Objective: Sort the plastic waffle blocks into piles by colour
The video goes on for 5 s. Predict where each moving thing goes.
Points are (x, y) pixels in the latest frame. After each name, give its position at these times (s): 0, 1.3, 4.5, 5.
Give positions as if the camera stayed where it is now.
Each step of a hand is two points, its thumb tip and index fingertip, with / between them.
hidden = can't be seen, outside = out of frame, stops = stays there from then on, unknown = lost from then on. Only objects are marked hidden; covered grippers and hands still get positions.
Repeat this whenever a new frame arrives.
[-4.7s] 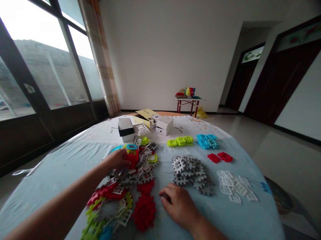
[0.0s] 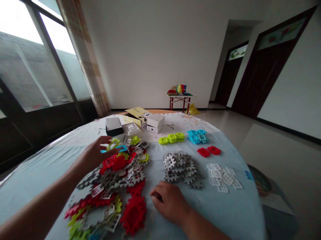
lime green waffle block: (114, 143) (122, 157) stops
left hand: (117, 151)/(112, 141) (104, 150)/(101, 152) unknown
right hand: (155, 199)/(151, 199) (155, 199)/(151, 200) (204, 151)/(204, 144) (211, 148)/(215, 143)

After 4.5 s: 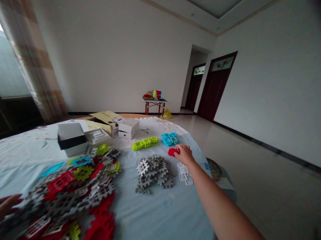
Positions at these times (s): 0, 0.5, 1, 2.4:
right hand: (176, 153)/(176, 146) (181, 149)/(185, 144) (169, 150)/(169, 145) outside

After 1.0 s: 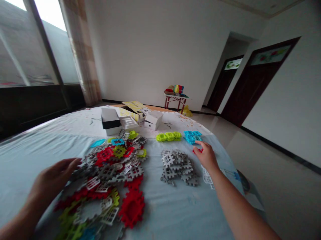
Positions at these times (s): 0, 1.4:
right hand: (195, 146)/(194, 142) outside

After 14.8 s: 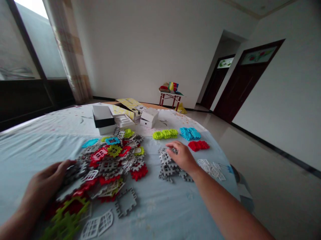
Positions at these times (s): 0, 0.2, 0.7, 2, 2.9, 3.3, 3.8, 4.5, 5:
grey waffle block: hidden hidden hidden hidden (155, 144) (166, 161) hidden hidden hidden
grey open-frame waffle block: (126, 203) (126, 203) (126, 203) (126, 203) (126, 203) (126, 203) (126, 203) (142, 179) (172, 153)
left hand: (67, 163)/(71, 165) (70, 163)/(73, 164) (70, 163)/(73, 164) (123, 168)/(123, 168) (156, 142)/(154, 145) (157, 146)/(154, 144) (130, 215)/(128, 205) (146, 192)/(144, 190) (179, 150)/(176, 146)
right hand: (168, 150)/(165, 146) (143, 172)/(140, 167) (149, 161)/(145, 159) (153, 202)/(153, 205) (153, 209)/(156, 204) (154, 208)/(157, 203) (154, 208)/(158, 204) (153, 207)/(157, 204) (153, 205)/(158, 203)

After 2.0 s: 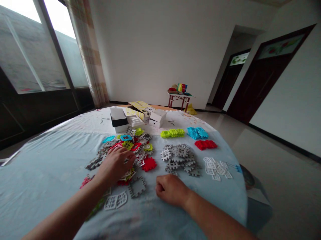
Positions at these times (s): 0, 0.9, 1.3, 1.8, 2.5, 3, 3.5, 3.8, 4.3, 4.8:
grey waffle block: hidden (162, 140) (171, 155) hidden hidden hidden hidden hidden hidden hidden
grey open-frame waffle block: (137, 187) (137, 187) (137, 187) (137, 187) (150, 168) (177, 149) (180, 152) (180, 152) hidden hidden
small white window piece: (141, 162) (141, 162) (141, 162) (141, 162) (141, 162) (141, 162) (141, 162) (143, 160) (189, 161) (216, 163)
left hand: (135, 158)/(135, 159) (162, 138)/(161, 141) (163, 141)/(161, 140) (140, 195)/(139, 188) (152, 177)/(152, 177) (182, 146)/(181, 143) (143, 163)/(142, 162) (143, 165)/(141, 166) (192, 160)/(189, 164) (205, 153)/(200, 154)
right hand: (160, 189)/(159, 192) (159, 194)/(162, 191) (160, 194)/(162, 191) (160, 194)/(163, 191) (159, 193)/(163, 191) (160, 192)/(164, 190) (160, 192)/(163, 190) (159, 191)/(162, 189) (158, 190)/(162, 188) (159, 190)/(162, 185)

